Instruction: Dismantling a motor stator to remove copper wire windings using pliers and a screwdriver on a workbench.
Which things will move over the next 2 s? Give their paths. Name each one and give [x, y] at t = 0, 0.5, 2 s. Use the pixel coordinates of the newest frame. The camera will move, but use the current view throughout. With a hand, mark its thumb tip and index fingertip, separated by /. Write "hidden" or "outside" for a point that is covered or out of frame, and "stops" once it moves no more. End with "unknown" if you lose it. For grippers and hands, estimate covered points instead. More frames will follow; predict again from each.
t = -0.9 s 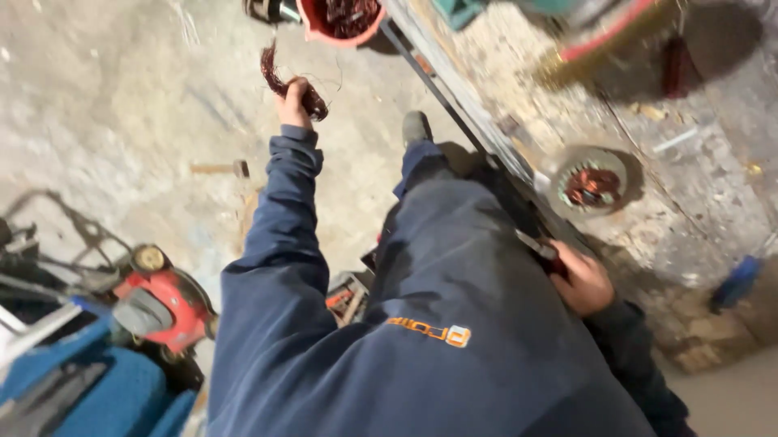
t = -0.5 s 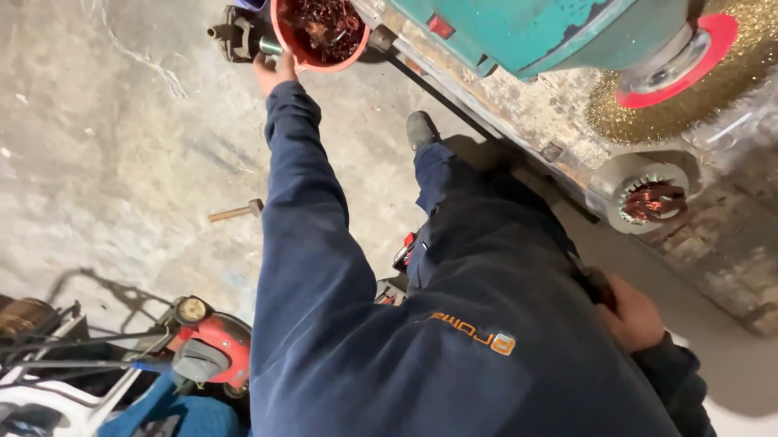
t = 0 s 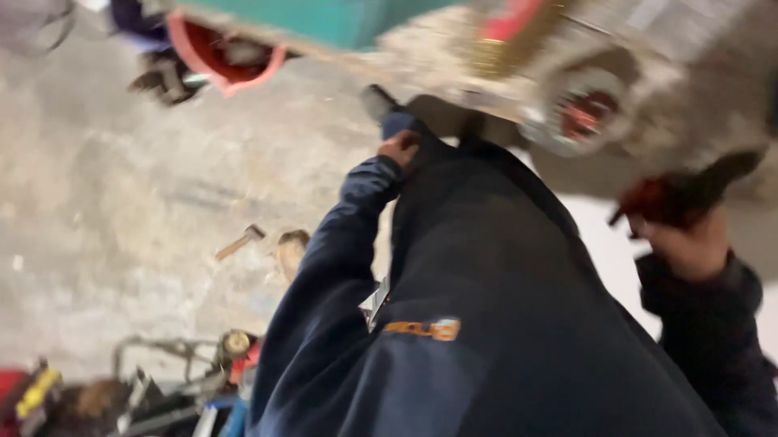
red and black pliers: [681, 197] [656, 150] [448, 65]
motor stator with copper windings: [581, 110] [581, 110] [402, 11]
left hand: [416, 146]/[417, 134] [506, 146]/[509, 122] [407, 37]/[398, 16]
right hand: [636, 234]/[635, 206] [642, 203]/[630, 174] [452, 83]/[472, 47]

